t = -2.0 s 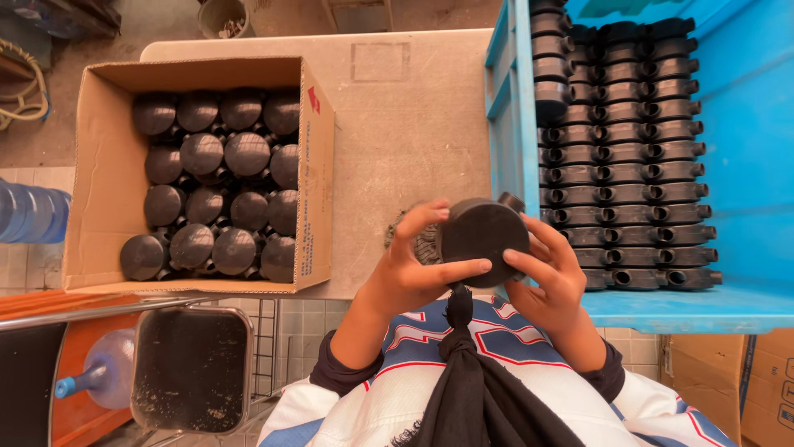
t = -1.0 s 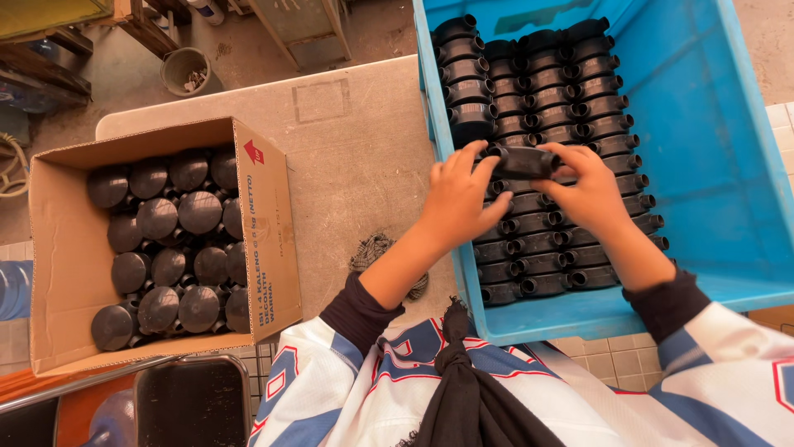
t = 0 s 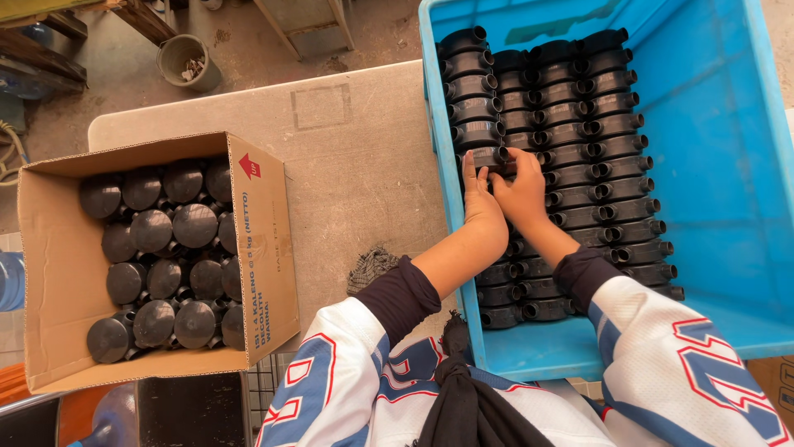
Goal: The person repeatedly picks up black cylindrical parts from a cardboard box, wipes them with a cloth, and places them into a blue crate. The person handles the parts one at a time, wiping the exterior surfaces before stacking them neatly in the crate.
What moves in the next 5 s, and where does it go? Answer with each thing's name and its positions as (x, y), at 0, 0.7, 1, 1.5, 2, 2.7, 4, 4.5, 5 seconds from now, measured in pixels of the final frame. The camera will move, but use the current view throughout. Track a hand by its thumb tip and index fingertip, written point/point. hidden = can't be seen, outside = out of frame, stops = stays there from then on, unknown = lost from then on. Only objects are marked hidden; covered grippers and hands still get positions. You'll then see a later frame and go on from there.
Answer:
black round plastic part: (485, 158) (476, 152) hidden hidden hidden hidden (448, 184) stops
black round plastic part: (195, 226) (195, 226) (195, 226) (195, 226) (196, 232) (178, 229) (340, 289) (335, 267) (342, 270)
grey wiping cloth: (376, 272) (376, 272) (376, 272) (376, 272) (376, 272) (376, 272) (338, 280) (368, 230) (345, 253)
left hand: (478, 227)/(487, 190) (496, 194)/(499, 163) (467, 220)/(460, 175) (200, 241)/(209, 225) (145, 235)/(166, 245) (107, 248)/(121, 246) (300, 269)/(321, 259) (295, 258)/(320, 240) (310, 242)/(339, 236)
right hand: (487, 176)/(504, 151) (494, 178)/(532, 156) (456, 197)/(467, 172) (214, 229)/(215, 218) (174, 223)/(205, 209) (184, 243)/(204, 225) (303, 322)/(294, 300) (332, 259)/(326, 243) (312, 296)/(302, 282)

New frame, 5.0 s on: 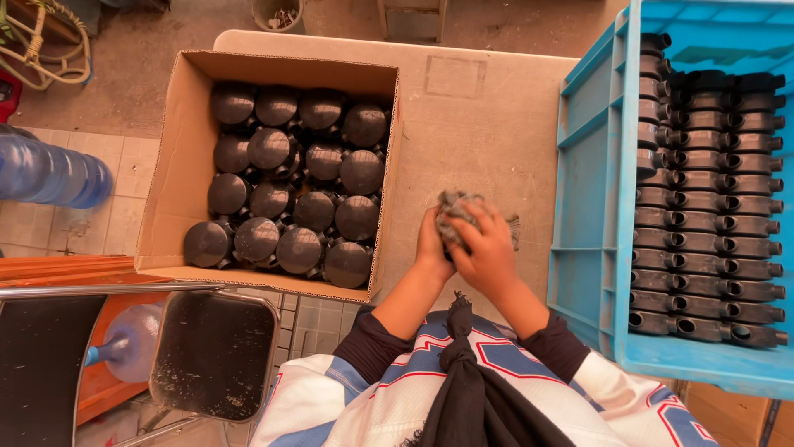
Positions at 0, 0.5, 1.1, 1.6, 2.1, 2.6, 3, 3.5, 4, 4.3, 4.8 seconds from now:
black round plastic part: (454, 233) (468, 233) (447, 210) (465, 229) (477, 229) (477, 223) (488, 222) (490, 219) (479, 213) (491, 220) (484, 232)
grey wiping cloth: (462, 217) (484, 229) (472, 223) (484, 211) (490, 209) (489, 196) (494, 242) (527, 218) (502, 214) (530, 215) (497, 228)
left hand: (448, 195)/(470, 198) (451, 208)/(486, 220) (438, 199)/(451, 183) (454, 202)/(483, 214) (473, 200)/(492, 212) (470, 196)/(491, 209) (481, 199)/(490, 212) (477, 191)/(479, 185) (479, 206)/(477, 186) (508, 245)/(492, 186) (492, 273)/(488, 202)
right hand: (450, 244)/(448, 227) (467, 267)/(480, 222) (461, 261)/(463, 225) (479, 225)/(473, 204) (487, 224)/(479, 204) (490, 212)/(482, 191) (503, 200)/(488, 184) (505, 216)/(543, 190) (488, 240)/(485, 212) (530, 215)/(559, 191) (497, 215)/(489, 214)

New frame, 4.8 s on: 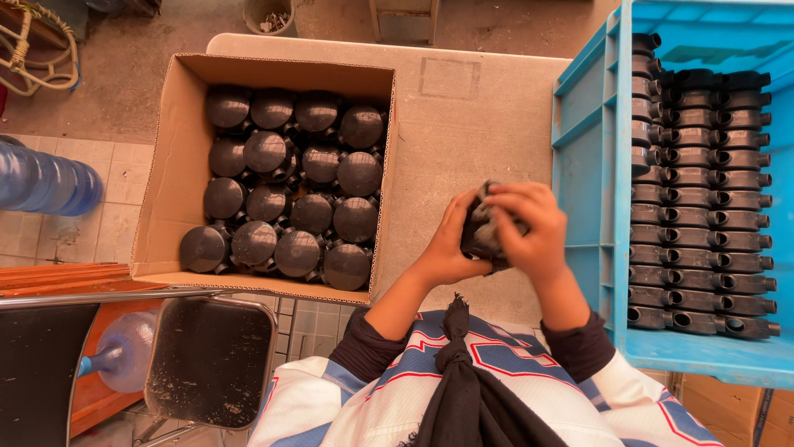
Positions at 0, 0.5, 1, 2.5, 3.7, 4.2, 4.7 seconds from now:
black round plastic part: (481, 230) (474, 227) (465, 217) (451, 226) (534, 233) (691, 192) (652, 178)
grey wiping cloth: (495, 225) (488, 215) (494, 228) (501, 240) (492, 242) stops
left hand: (491, 270)/(485, 199) (477, 245)/(478, 188) (441, 202)/(475, 202) (438, 218)/(443, 197) (518, 235)/(505, 218) (666, 210)/(697, 175) (640, 199)/(645, 176)
right hand: (495, 212)/(487, 210) (503, 215)/(491, 204) (489, 247)/(481, 244) (516, 228)/(516, 223) (560, 265)/(572, 231) (688, 223)/(722, 190) (636, 192)/(654, 169)

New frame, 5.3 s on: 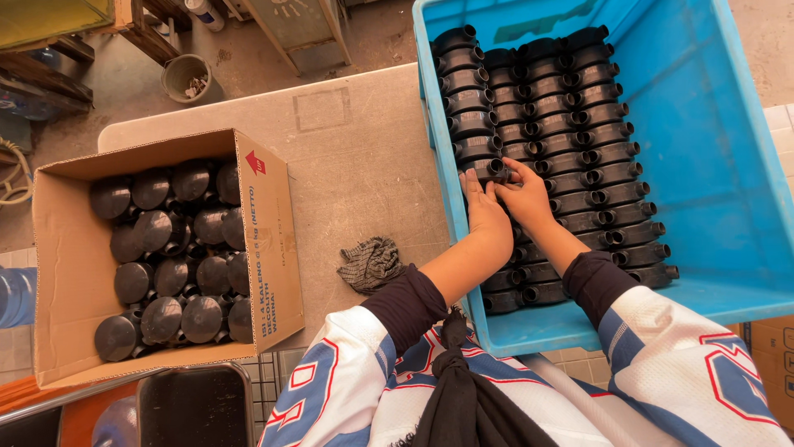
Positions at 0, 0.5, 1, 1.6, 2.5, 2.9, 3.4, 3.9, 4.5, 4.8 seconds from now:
black round plastic part: (484, 171) (474, 172) (475, 174) (473, 177) (458, 178) (458, 184) (459, 183) (403, 192) stops
left hand: (500, 232)/(493, 191) (498, 234)/(492, 200) (496, 240)/(490, 194) (494, 233)/(489, 188) (504, 228)/(486, 188) (487, 224)/(482, 182) (483, 225)/(482, 183) (493, 201)/(487, 164) (184, 242)/(191, 240) (113, 255)/(113, 260)
right hand: (490, 191)/(504, 161) (488, 192)/(496, 168) (497, 196)/(507, 166) (507, 185)/(514, 155) (459, 152)/(447, 123) (472, 142)/(467, 110) (477, 136)/(475, 106) (517, 120)/(507, 99) (188, 228)/(193, 225) (155, 247)/(185, 232)

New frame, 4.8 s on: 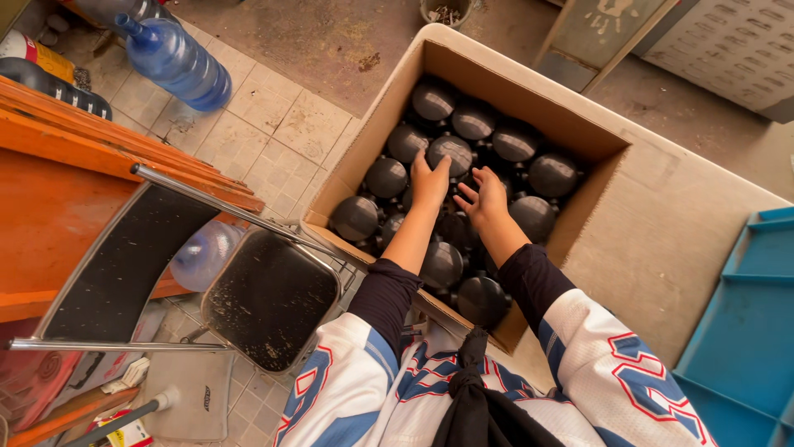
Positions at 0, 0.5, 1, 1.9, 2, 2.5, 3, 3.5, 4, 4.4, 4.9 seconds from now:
black round plastic part: (449, 156) (483, 158) (591, 276) (616, 326) (623, 338) (631, 315) (632, 321) (641, 344) (661, 346) (701, 365) (684, 345)
grey wiping cloth: (582, 321) (582, 321) (582, 321) (676, 339) (686, 326) (684, 322) (685, 323) (738, 342) (756, 354) (779, 399) (744, 374)
left hand: (451, 155)/(422, 150) (478, 174)/(462, 157) (594, 257)/(619, 263) (634, 313)/(653, 300) (648, 324)/(666, 313) (644, 297)/(670, 287) (648, 299)/(670, 289) (666, 316)/(700, 311) (675, 311)/(721, 313) (736, 339)/(783, 335) (714, 331)/(742, 309)
right hand: (475, 171)/(486, 171) (479, 194)/(495, 182) (628, 319)/(627, 308) (639, 378)/(644, 347) (686, 356)/(689, 325) (671, 370)/(671, 346) (696, 361)/(691, 344) (767, 379)/(763, 363) outside/(785, 378) outside outside

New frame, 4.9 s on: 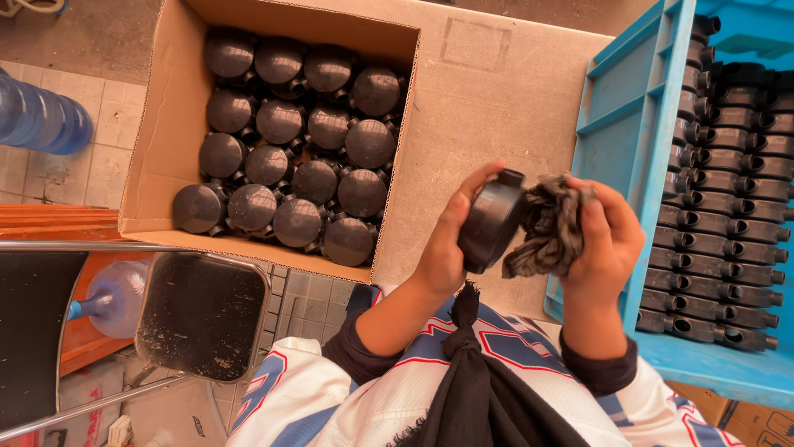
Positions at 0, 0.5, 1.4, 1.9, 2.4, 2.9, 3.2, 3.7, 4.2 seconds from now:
black round plastic part: (493, 221) (500, 228) (491, 219) (495, 230) (496, 257) (485, 218) (491, 218) (487, 213) (485, 239)
grey wiping cloth: (548, 227) (550, 236) (527, 215) (535, 220) (531, 237) (519, 208) (517, 228) (567, 212) (521, 218)
left hand: (467, 200)/(501, 168) (508, 236)/(494, 198) (452, 201)/(496, 183) (469, 212)/(510, 194) (499, 315)/(510, 206) (469, 201)/(502, 193) (477, 215)/(483, 190) (484, 224)/(469, 195) (481, 225)/(477, 221)
right hand: (589, 210)/(570, 196) (545, 226)/(538, 205) (510, 234)/(507, 219) (517, 249)/(511, 235) (554, 250)/(521, 232) (548, 210)/(527, 187) (490, 262)/(520, 224) (549, 215)/(570, 193) (513, 218)/(517, 213)

